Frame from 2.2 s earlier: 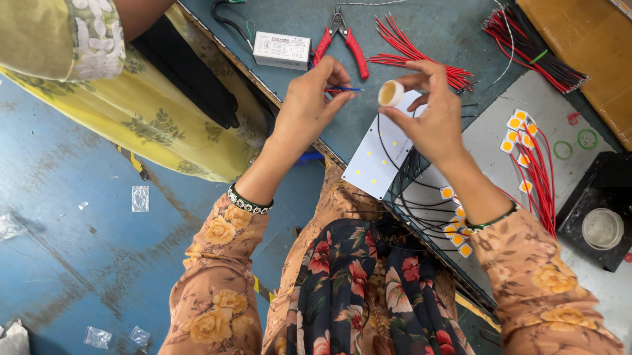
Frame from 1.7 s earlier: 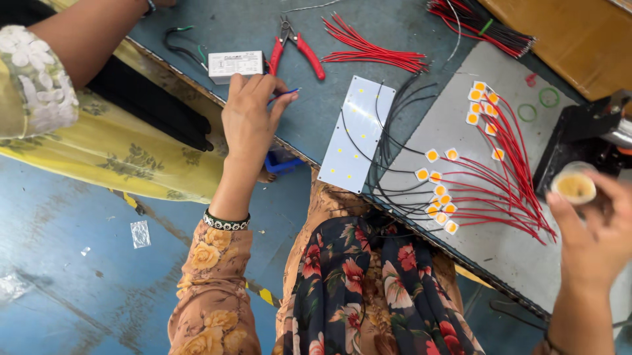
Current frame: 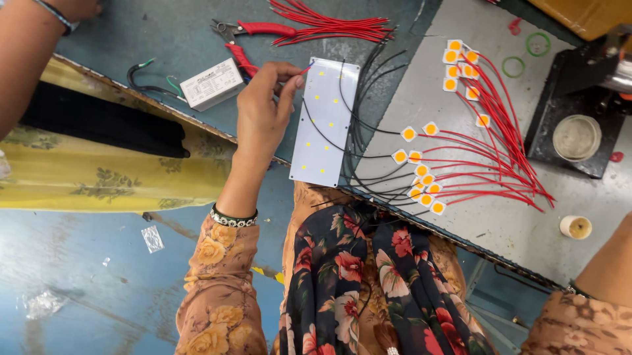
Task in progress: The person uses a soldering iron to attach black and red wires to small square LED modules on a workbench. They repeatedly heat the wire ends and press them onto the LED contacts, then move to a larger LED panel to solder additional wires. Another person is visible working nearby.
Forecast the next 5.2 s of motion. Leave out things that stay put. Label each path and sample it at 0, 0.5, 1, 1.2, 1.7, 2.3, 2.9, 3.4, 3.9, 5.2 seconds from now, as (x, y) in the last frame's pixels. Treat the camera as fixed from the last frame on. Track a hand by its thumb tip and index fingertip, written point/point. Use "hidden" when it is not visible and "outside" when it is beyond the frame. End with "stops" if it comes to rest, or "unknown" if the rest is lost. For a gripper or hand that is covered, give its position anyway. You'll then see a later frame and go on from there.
blue soldering iron: hidden hidden hidden hidden (525, 61) (444, 90) (417, 86) (412, 92) (407, 94) (392, 97)
blue and red driver lead wires: (302, 73) (288, 86) (290, 83) (293, 83) (288, 84) (292, 93) stops
left hand: (299, 79)/(294, 72) (291, 92)/(285, 86) (290, 87)/(281, 80) (292, 88)/(286, 78) (288, 90)/(285, 79) (291, 98)/(289, 89) stops
right hand: outside outside outside outside/(607, 86) (522, 66)/(528, 49) (429, 100)/(442, 77) (406, 91)/(415, 78) (401, 100)/(412, 81) (397, 101)/(408, 82) (380, 107)/(392, 86)

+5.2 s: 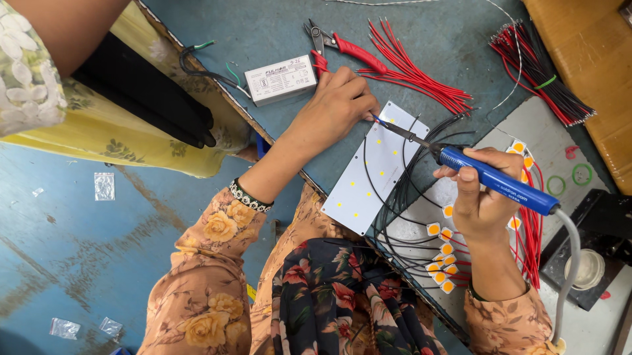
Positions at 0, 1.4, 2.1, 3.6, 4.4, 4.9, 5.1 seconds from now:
blue soldering iron: (474, 169) (454, 179) (454, 179) (457, 174) (454, 177) stops
right hand: (464, 172)/(473, 159) (437, 180)/(455, 165) (439, 180)/(458, 164) (443, 175)/(459, 157) (434, 177)/(455, 162) stops

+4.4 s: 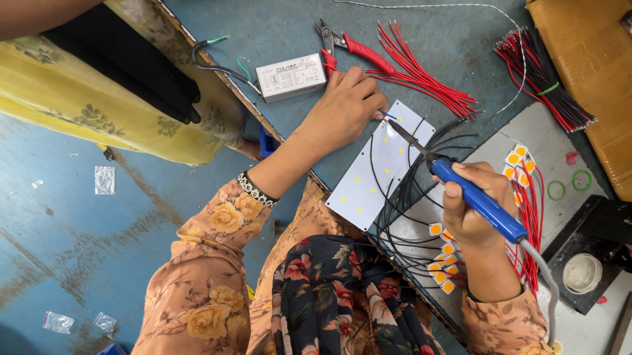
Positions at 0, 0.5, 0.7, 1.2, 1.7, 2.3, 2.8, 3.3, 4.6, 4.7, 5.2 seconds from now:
blue soldering iron: (461, 184) (460, 184) (459, 184) (457, 183) (457, 184) (439, 180) (494, 199) outside (604, 270) (607, 271) (605, 260)
blue and red driver lead wires: (386, 115) (386, 116) (385, 116) (386, 116) (387, 116) (388, 115) (386, 111) (401, 116) (406, 123) stops
left hand: (379, 116)/(379, 110) (380, 116)/(380, 109) (379, 115)/(379, 109) (380, 116)/(379, 109) (381, 115)/(380, 108) (380, 114)/(381, 108) (382, 111)/(381, 105) (391, 113)/(397, 108) (402, 124)/(406, 118) stops
right hand: (441, 183)/(463, 169) (442, 182)/(463, 168) (444, 183)/(464, 168) (440, 180)/(459, 167) (441, 179)/(461, 167) (419, 169)/(438, 161) (480, 195)/(496, 180) outside (614, 270)/(603, 260) (615, 270)/(604, 260) (628, 269)/(599, 251)

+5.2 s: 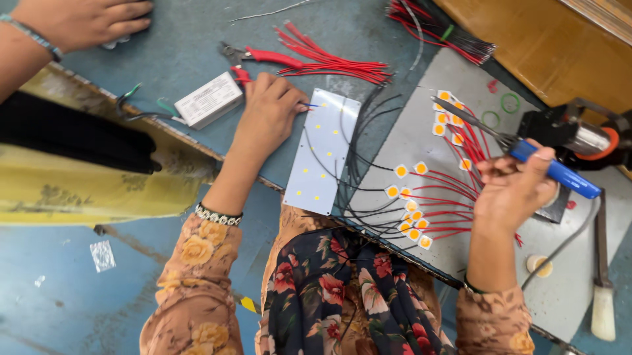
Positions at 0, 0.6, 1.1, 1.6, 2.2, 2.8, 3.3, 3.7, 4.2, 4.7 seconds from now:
blue soldering iron: (528, 155) (430, 157) (384, 146) (381, 143) (363, 151) (379, 145) (375, 142) (371, 142) (353, 144) (400, 144)
right hand: (546, 155)/(523, 149) (423, 160)/(430, 146) (369, 149)/(380, 132) (365, 146)/(376, 131) (341, 154)/(354, 136) (356, 149)/(369, 128) (355, 146)/(367, 126) (349, 146)/(361, 127) (329, 145)/(340, 130) (384, 144)/(396, 131)

